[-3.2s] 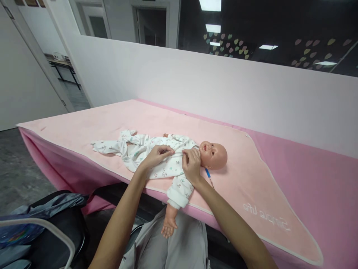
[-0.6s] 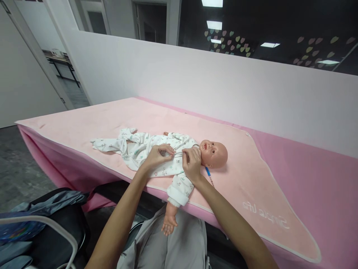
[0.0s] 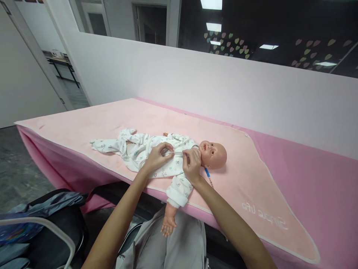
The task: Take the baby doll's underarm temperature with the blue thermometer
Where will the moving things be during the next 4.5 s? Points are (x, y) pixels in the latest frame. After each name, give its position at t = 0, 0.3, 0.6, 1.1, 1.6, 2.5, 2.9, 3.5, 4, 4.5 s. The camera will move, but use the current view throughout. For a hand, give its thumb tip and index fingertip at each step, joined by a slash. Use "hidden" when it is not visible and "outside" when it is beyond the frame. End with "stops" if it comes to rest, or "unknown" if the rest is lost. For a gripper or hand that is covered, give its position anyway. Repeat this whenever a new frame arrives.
left hand: (174, 153)/(174, 151) (162, 156)/(161, 152) (157, 158)/(159, 158) (159, 158)/(159, 158) (158, 158)/(159, 158) (160, 159)/(160, 160) (161, 158)/(160, 158) (159, 154)/(158, 158) (161, 138)/(161, 144) (186, 153)/(187, 151)
right hand: (187, 155)/(182, 154) (187, 154)/(182, 154) (188, 154)/(182, 154) (186, 154)/(182, 154) (186, 154)/(181, 154) (186, 154)/(181, 154) (186, 154)/(181, 154) (186, 154)/(181, 155) (203, 171)/(196, 167) (222, 182)/(218, 183)

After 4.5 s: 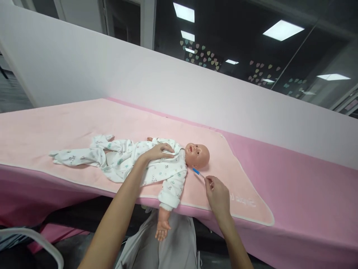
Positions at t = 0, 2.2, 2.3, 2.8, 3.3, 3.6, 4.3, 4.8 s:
white patterned baby onesie: (140, 163) (147, 163) stops
left hand: (174, 156)/(174, 154) (162, 140)/(158, 146) stops
right hand: (208, 179)/(205, 180) (193, 134)/(189, 136) (196, 132)/(191, 133) (198, 129)/(194, 128) (195, 134)/(192, 139) (194, 138)/(190, 139) (198, 133)/(194, 132) (197, 136)/(194, 136)

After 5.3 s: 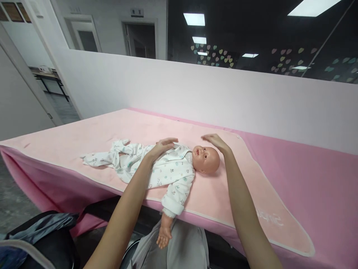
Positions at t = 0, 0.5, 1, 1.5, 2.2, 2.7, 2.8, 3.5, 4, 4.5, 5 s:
blue thermometer: hidden hidden hidden hidden (177, 138) (187, 141) (195, 143) (201, 184) hidden hidden hidden
left hand: (176, 147)/(178, 142) (174, 143)/(174, 147) (174, 143)/(174, 145) (173, 143)/(173, 145) (167, 140)/(165, 144) (177, 148)/(179, 148) (182, 153)/(183, 154) (182, 152)/(184, 153) (181, 154)/(182, 153) (182, 158)/(183, 157) (182, 159)/(184, 157)
right hand: (204, 138)/(201, 138) (202, 146)/(204, 151) (179, 149)/(178, 149) (188, 146)/(184, 150) (190, 138)/(188, 135) (198, 136)/(196, 136) (205, 136)/(205, 137) (205, 182)/(201, 179) (185, 162)/(181, 160) (185, 159)/(184, 156) (186, 158)/(184, 157)

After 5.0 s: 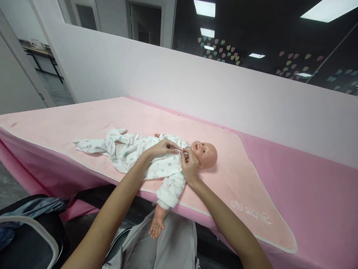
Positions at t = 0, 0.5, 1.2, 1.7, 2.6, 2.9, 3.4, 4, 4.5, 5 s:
left hand: (180, 153)/(182, 151) (179, 152)/(183, 149) (179, 152)/(181, 151) (179, 151)/(181, 151) (164, 153)/(167, 150) (164, 155)/(169, 153) stops
right hand: (184, 153)/(182, 151) (184, 152)/(181, 151) (184, 153)/(179, 152) (183, 153)/(179, 152) (170, 158)/(167, 155) (169, 156)/(168, 156) (170, 154)/(169, 155) stops

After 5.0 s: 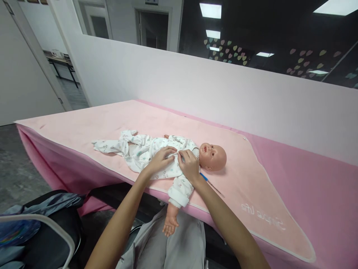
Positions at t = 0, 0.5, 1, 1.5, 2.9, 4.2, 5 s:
left hand: (175, 156)/(179, 155) (175, 156)/(177, 156) (175, 157)/(177, 155) (174, 156)/(177, 155) (171, 152)/(173, 150) (162, 160)/(164, 157) (159, 160)/(160, 153)
right hand: (181, 153)/(178, 153) (181, 153)/(178, 153) (180, 154)/(178, 153) (179, 154)/(178, 153) (179, 153)/(178, 154) (166, 156)/(165, 158) (164, 155)/(165, 156)

